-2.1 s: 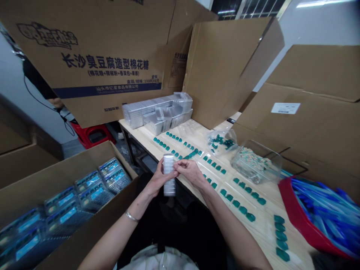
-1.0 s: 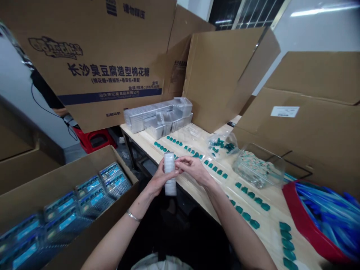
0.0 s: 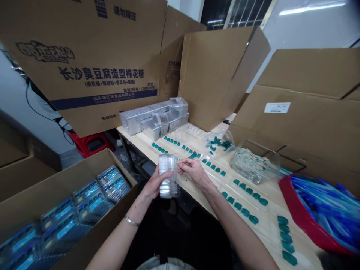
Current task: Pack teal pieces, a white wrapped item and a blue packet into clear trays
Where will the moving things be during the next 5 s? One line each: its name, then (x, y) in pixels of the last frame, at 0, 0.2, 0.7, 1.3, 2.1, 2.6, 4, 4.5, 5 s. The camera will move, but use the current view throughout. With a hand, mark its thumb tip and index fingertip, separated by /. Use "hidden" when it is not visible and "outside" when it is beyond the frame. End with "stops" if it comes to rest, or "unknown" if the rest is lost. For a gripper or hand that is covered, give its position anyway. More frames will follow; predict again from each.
stack of clear plastic trays: (166, 176) (158, 173) (168, 177) (169, 179) (169, 177) (169, 179) (158, 175) (164, 179) (161, 174)
clear plastic tray: (175, 175) (180, 159) (194, 138) (194, 138) hidden hidden hidden hidden hidden
left hand: (170, 172)/(168, 162) (162, 167)/(161, 160) (176, 174)/(168, 159) (175, 175)/(170, 163) (177, 174)/(169, 160) (176, 176)/(170, 162) (166, 172)/(161, 160) (170, 178)/(164, 161) (165, 171)/(163, 160)
right hand: (178, 165)/(177, 166) (195, 148)/(194, 149) (172, 168)/(172, 171) (175, 169)/(175, 171) (175, 168)/(174, 168) (174, 169)/(173, 171) (179, 168)/(178, 169) (170, 171)/(171, 173) (203, 134)/(203, 134)

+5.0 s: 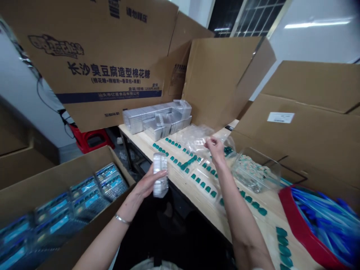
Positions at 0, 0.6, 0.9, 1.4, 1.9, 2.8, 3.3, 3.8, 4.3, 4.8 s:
stack of clear plastic trays: (160, 175) (166, 180) (165, 182) (166, 182) (166, 183) (163, 180) (158, 178) (164, 178) (166, 178) (167, 179)
clear plastic tray: hidden hidden hidden hidden hidden hidden (164, 180) (206, 135) (195, 139) (195, 139)
left hand: (165, 172)/(163, 161) (173, 178)/(166, 162) (173, 179)/(168, 164) (172, 179)/(168, 164) (171, 178)/(168, 166) (166, 176)/(166, 173) (159, 172)/(158, 167) (162, 171)/(161, 167) (166, 171)/(166, 166) (168, 173)/(168, 167)
right hand: (205, 138)/(205, 139) (171, 171)/(170, 172) (171, 173)/(170, 173) (171, 174)/(169, 174) (171, 175)/(171, 175) (169, 175)/(167, 175) (171, 174)/(170, 175) (209, 138)/(205, 142) (169, 169)/(171, 169) (171, 171)/(169, 172)

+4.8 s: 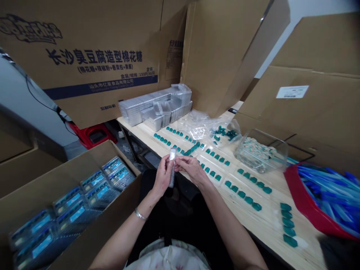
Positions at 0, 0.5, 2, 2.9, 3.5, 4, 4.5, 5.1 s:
stack of clear plastic trays: (172, 167) (172, 168) (169, 167) (168, 167) (152, 156) (132, 101) (161, 107) (161, 107)
clear plastic tray: hidden hidden hidden hidden (191, 134) (197, 124) (197, 124) (207, 124)
left hand: (172, 161)/(171, 156) (173, 162)/(172, 157) (168, 155)/(169, 151) (171, 160)/(169, 153) (142, 145)/(142, 141) (138, 99)/(139, 93) (159, 109)/(158, 108) (205, 125)/(207, 123)
right hand: (175, 160)/(174, 161) (175, 161)/(173, 163) (171, 160)/(170, 161) (170, 162)/(170, 164) (202, 133)/(203, 133) (194, 151)/(191, 152) (212, 178)/(208, 173) (234, 194)/(228, 188)

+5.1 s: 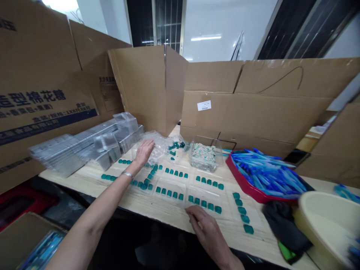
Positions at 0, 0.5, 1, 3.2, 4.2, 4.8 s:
clear plastic tray: (153, 147) (192, 187) (200, 205) (222, 192) stops
left hand: (153, 148)/(156, 145) (169, 177)/(170, 162) (184, 195)/(185, 190) (211, 187)/(216, 185) stops
right hand: (191, 215)/(185, 211) (206, 188)/(206, 177) (219, 171)/(217, 168) unknown

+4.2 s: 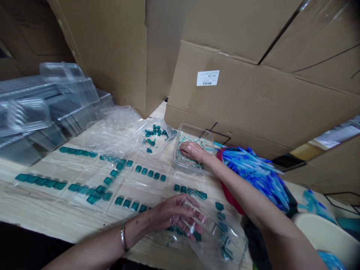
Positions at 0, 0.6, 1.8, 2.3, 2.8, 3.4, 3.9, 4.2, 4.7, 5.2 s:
clear plastic tray: (209, 231) (208, 230) (208, 230) (208, 230) (207, 231) (205, 228) (196, 212) (194, 212) (199, 255) (194, 265)
small white wrapped item: hidden hidden hidden hidden hidden hidden (189, 146) (200, 189) (188, 248) (183, 249)
left hand: (194, 214)/(200, 207) (194, 214)/(200, 207) (194, 214)/(200, 207) (195, 214)/(199, 207) (194, 213)/(199, 207) (194, 211)/(197, 205) (187, 192)/(192, 192) (181, 189)/(192, 191) (179, 229)/(189, 221) (174, 238)/(184, 226)

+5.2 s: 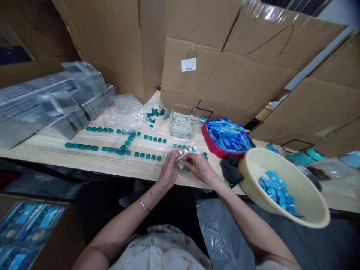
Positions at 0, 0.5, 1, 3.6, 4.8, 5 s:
clear plastic tray: (186, 163) (185, 162) (184, 162) (195, 172) (159, 172) (150, 175)
small white wrapped item: (180, 162) (180, 163) (179, 165) (183, 172) (145, 178) (135, 184)
blue pen: hidden hidden hidden (200, 161) (158, 157) (148, 162)
blue packet: hidden hidden hidden hidden (163, 173) (154, 176)
left hand: (174, 152)/(179, 150) (173, 151)/(179, 151) (173, 152)/(179, 151) (189, 160)/(191, 161) (148, 164)/(150, 162) (133, 172)/(137, 168)

